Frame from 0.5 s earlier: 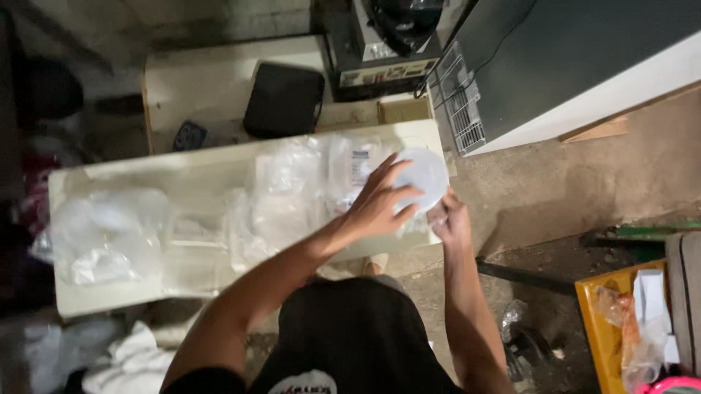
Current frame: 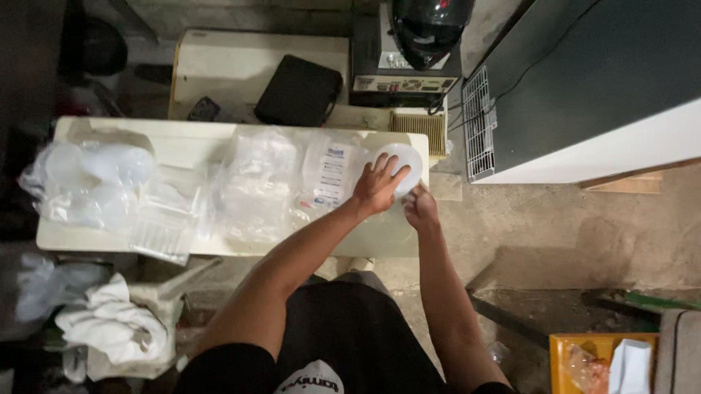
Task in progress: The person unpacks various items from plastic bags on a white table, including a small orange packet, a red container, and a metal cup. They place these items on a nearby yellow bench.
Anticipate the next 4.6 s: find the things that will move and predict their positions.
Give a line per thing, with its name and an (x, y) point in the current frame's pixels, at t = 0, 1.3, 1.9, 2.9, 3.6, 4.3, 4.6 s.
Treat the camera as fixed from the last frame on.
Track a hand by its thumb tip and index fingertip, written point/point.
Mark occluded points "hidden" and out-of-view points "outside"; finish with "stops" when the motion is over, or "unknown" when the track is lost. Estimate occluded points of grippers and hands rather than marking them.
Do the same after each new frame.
crumpled clear plastic wrapper: (406, 199) (412, 202) (378, 205) (323, 185) (195, 249) (192, 202) (234, 217)
clear packet of plastic utensils: (163, 223) (163, 223) (163, 223) (148, 210) (157, 209) (159, 196) (182, 196)
left hand: (393, 191)/(412, 164) (400, 178)/(388, 186) (284, 201)/(260, 171) (195, 223)/(185, 204) (152, 240)/(122, 212) (155, 233)/(126, 204) (187, 231)/(170, 200)
right hand: (408, 168)/(402, 163) (441, 178)/(438, 166) (384, 186)/(371, 190) (319, 184)/(311, 176) (185, 253)/(197, 235) (180, 198)/(197, 197) (237, 212)/(233, 210)

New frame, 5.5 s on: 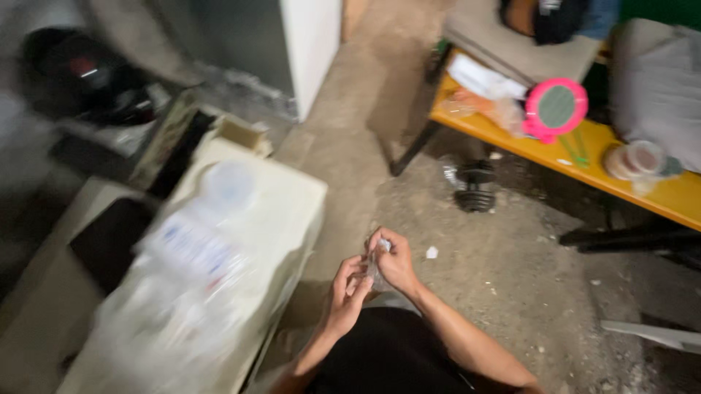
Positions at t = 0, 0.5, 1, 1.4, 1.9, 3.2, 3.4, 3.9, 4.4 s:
crumpled clear plastic wrapper: (378, 258) (499, 181) (509, 130) (533, 124) hidden hidden (567, 272) (544, 261) (542, 241)
plastic bag of orange sauce: (490, 109) (490, 109) (475, 113) (507, 84) (570, 121) (575, 216) (572, 239) (544, 229) (543, 211)
small brownish clear plastic bag: (459, 106) (459, 106) (459, 106) (459, 106) (472, 109) (477, 107) (477, 107) (470, 112) (466, 114)
left hand: (368, 278)/(365, 260) (457, 203)/(456, 202) (452, 144)/(452, 144) (475, 104)/(476, 100) (492, 76)/(491, 76) (558, 194)/(565, 189) (482, 135)/(487, 130) (466, 114)/(469, 111) (459, 118)/(461, 121)
right hand: (377, 246)/(370, 247) (488, 178)/(503, 171) (488, 113)/(508, 107) (525, 99)/(531, 100) (591, 141)/(602, 139) (595, 230)/(604, 232) (598, 257)/(607, 265) (571, 250)/(581, 259) (568, 229)/(578, 235)

